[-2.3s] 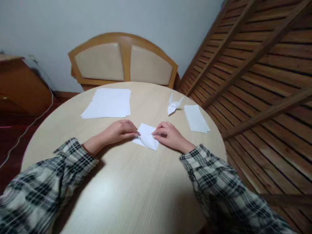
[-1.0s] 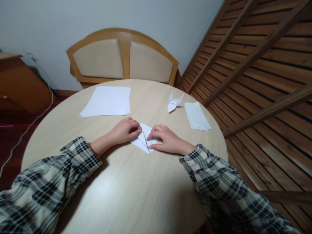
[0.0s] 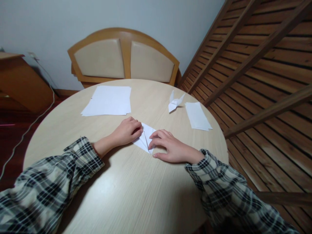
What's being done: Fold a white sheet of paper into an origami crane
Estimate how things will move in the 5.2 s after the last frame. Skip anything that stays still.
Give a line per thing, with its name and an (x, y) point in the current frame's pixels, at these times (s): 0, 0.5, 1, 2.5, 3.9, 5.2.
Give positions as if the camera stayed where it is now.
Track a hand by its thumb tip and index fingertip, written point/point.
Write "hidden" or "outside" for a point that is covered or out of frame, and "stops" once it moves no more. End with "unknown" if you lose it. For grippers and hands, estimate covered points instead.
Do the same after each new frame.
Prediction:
right hand: (154, 156)/(149, 150) (156, 155)/(151, 156) (158, 156)/(150, 157) (156, 156)/(148, 154) (156, 157)/(148, 157) (149, 140)/(145, 135)

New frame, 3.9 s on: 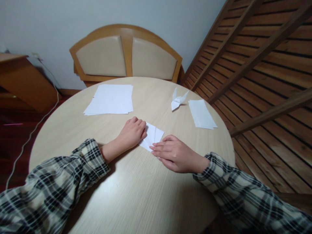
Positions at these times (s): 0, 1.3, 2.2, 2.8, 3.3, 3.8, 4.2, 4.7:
right hand: (159, 157)/(151, 157) (152, 139)/(148, 134) (151, 140)/(147, 135) (151, 140)/(147, 133) (152, 134)/(148, 134) (152, 133)/(149, 134) (152, 133)/(147, 131) (152, 134)/(149, 134)

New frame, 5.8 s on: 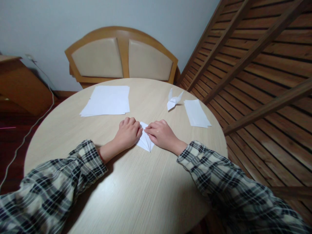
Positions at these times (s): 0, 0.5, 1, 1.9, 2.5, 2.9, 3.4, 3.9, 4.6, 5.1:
left hand: (142, 129)/(138, 130) (141, 129)/(138, 129) (140, 127)/(137, 128) (142, 150)/(144, 137) (143, 150)/(144, 137) (136, 138)/(141, 133) (134, 128)/(134, 130) (135, 129)/(132, 130) (130, 128)/(136, 127) (143, 150)/(141, 136)

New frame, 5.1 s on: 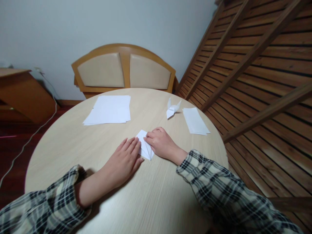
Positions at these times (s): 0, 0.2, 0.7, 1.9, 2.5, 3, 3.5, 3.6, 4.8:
left hand: (144, 159)/(141, 144) (146, 169)/(147, 150) (145, 175)/(148, 154) (145, 174)/(149, 155) (144, 176)/(149, 158) (144, 175)/(149, 157) (144, 176)/(149, 158) (144, 176)/(149, 159) (143, 176)/(151, 163)

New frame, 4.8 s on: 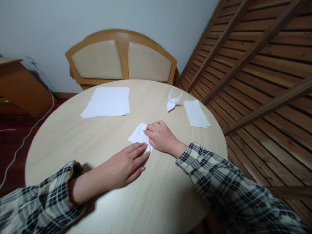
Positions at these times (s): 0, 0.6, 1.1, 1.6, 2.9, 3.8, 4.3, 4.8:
left hand: (144, 167)/(151, 155) (144, 164)/(153, 156) (146, 163)/(150, 150) (146, 163)/(150, 150) (148, 165)/(145, 145) (148, 166)/(144, 144) (148, 166)/(144, 142) (148, 166)/(143, 141)

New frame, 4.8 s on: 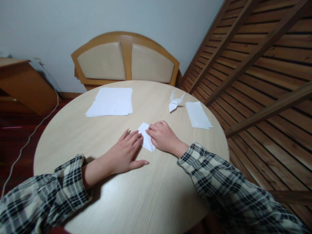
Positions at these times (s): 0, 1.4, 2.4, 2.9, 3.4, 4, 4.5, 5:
left hand: (149, 164)/(145, 140) (145, 159)/(146, 143) (148, 166)/(149, 147) (148, 165)/(151, 151) (150, 171)/(152, 152) (149, 170)/(152, 158) (152, 166)/(154, 152) (151, 162)/(154, 150)

